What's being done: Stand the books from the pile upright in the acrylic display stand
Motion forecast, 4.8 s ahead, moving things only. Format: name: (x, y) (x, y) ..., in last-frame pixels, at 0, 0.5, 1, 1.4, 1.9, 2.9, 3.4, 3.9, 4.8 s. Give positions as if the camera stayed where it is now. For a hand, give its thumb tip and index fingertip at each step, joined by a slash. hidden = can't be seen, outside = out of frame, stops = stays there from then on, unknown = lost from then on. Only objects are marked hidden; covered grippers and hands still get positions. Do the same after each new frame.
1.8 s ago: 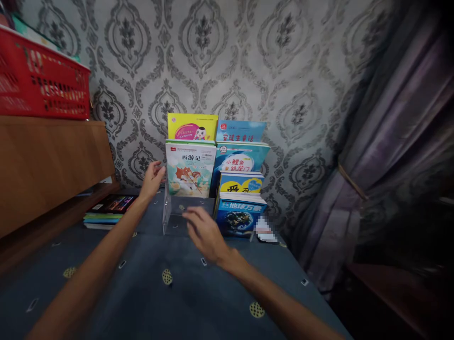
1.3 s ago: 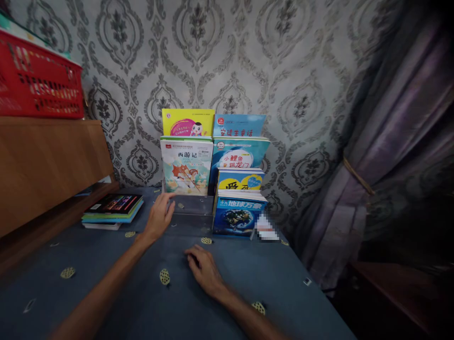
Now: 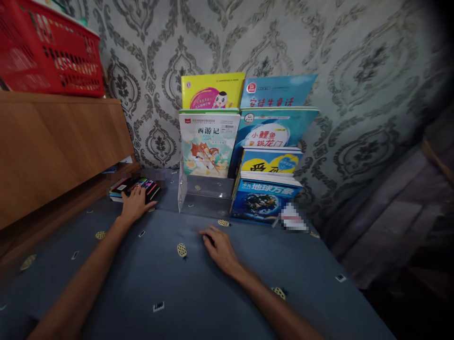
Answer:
red folk culture book: (138, 188) (131, 208) (136, 234) (169, 259) (184, 269) (188, 266) (186, 261) (202, 245) (212, 268)
left hand: (154, 198)/(146, 191) (138, 219)/(143, 207) (150, 250)/(154, 240) (195, 286)/(190, 270) (174, 244)/(177, 237) (193, 301)/(197, 265) (193, 291)/(192, 279) (185, 239)/(173, 254) (189, 236)/(180, 247)
right hand: (205, 236)/(196, 236) (204, 237)/(196, 236) (204, 237)/(195, 237) (200, 240)/(193, 238) (200, 242)/(192, 242) (214, 251)/(206, 248) (211, 251)/(205, 247) (216, 247)/(212, 231) (223, 250)/(225, 257)

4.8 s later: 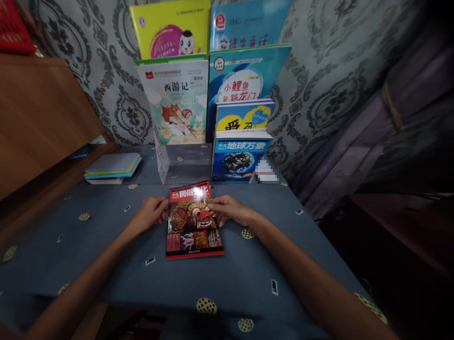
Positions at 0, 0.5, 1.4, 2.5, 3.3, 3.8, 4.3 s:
left hand: (173, 201)/(166, 213) (174, 200)/(177, 196) (174, 201)/(177, 196) (207, 256)/(220, 250) (181, 211)/(186, 204) (173, 202)/(172, 191) (179, 204)/(183, 201)
right hand: (204, 206)/(207, 213) (188, 213)/(187, 215) (204, 201)/(200, 192) (202, 205)/(201, 192) (209, 247)/(207, 211) stops

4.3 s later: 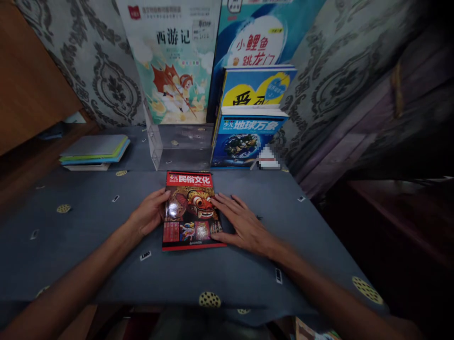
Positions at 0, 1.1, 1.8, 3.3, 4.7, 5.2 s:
red folk culture book: (192, 210) (182, 205) (183, 208) (171, 208) (168, 216) (166, 212)
left hand: (175, 193)/(180, 189) (163, 181)/(173, 179) (162, 179)/(179, 181) (161, 169)/(167, 167) (203, 218)/(199, 214) (202, 224)/(199, 211)
right hand: (211, 237)/(208, 199) (205, 209)/(200, 212) (209, 200)/(204, 210) (199, 201)/(190, 204) (212, 197)/(201, 191) (206, 213)/(200, 216)

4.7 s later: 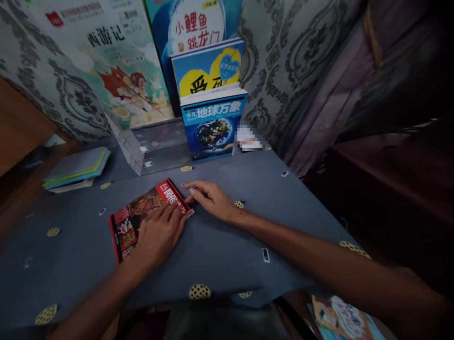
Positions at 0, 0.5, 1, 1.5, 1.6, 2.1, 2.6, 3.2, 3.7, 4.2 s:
red folk culture book: (148, 219) (146, 216) (151, 219) (152, 212) (152, 212) (159, 208) (159, 208) (161, 205) (160, 206) (164, 208)
left hand: (185, 214)/(182, 211) (185, 220)/(182, 208) (142, 226)/(144, 212) (156, 222)/(156, 208) (157, 223)/(157, 208) (171, 223)/(167, 204) (159, 251)/(166, 221) (159, 239)/(166, 222) (161, 244)/(166, 223) (153, 196)/(153, 186)
right hand: (190, 191)/(179, 188) (185, 209)/(182, 213) (193, 209)/(190, 214) (192, 197)/(191, 200) (190, 198)/(190, 200) (190, 189)/(190, 187) (190, 188)/(187, 185) (183, 203)/(172, 200) (175, 227)/(163, 226) (178, 208)/(176, 193)

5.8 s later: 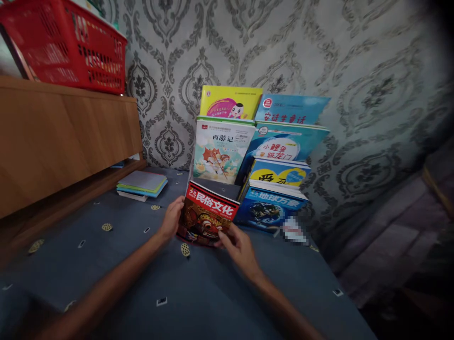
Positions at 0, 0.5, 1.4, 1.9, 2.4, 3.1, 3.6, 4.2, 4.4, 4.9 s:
red folk culture book: (207, 216) (204, 220) (204, 219) (203, 219) (204, 206) (215, 149) (211, 161) (211, 173) stops
left hand: (187, 204)/(189, 203) (185, 208)/(191, 205) (185, 208)/(192, 206) (185, 209)/(191, 206) (185, 199)/(191, 191) (193, 144)/(196, 144) (192, 159)/(194, 160) (192, 165)/(194, 163) stops
right hand: (218, 230)/(214, 225) (216, 242)/(213, 245) (217, 244)/(213, 244) (217, 244)/(215, 246) (222, 230)/(218, 226) (233, 168)/(230, 168) (227, 176)/(224, 172) (225, 178)/(222, 175) (226, 180)/(225, 174) (223, 183)/(230, 166)

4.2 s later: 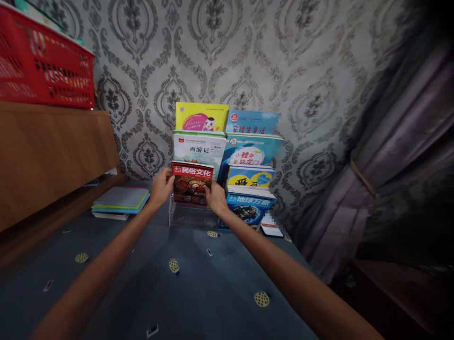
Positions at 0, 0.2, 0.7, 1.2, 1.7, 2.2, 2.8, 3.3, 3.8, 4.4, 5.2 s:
thin gray booklet: (121, 196) (121, 196) (121, 196) (121, 196) (121, 196) (121, 196) (121, 196) (120, 197) (120, 201) (118, 215) (161, 271)
left hand: (173, 177)/(175, 175) (174, 177)/(174, 175) (174, 175)/(173, 178) (174, 175)/(173, 179) (174, 175)/(173, 180) (174, 171)/(173, 178) (173, 173)/(172, 176) (149, 202)/(143, 196) (134, 218)/(131, 208) (127, 234)/(131, 229) (183, 307)/(190, 294)
right hand: (206, 186)/(203, 183) (206, 188)/(206, 182) (204, 191)/(209, 175) (204, 192)/(208, 177) (207, 192)/(209, 180) (207, 191)/(209, 176) (204, 194)/(209, 177) (195, 248)/(181, 238) (194, 256)/(183, 256) (195, 259)/(184, 262) (192, 263)/(183, 262)

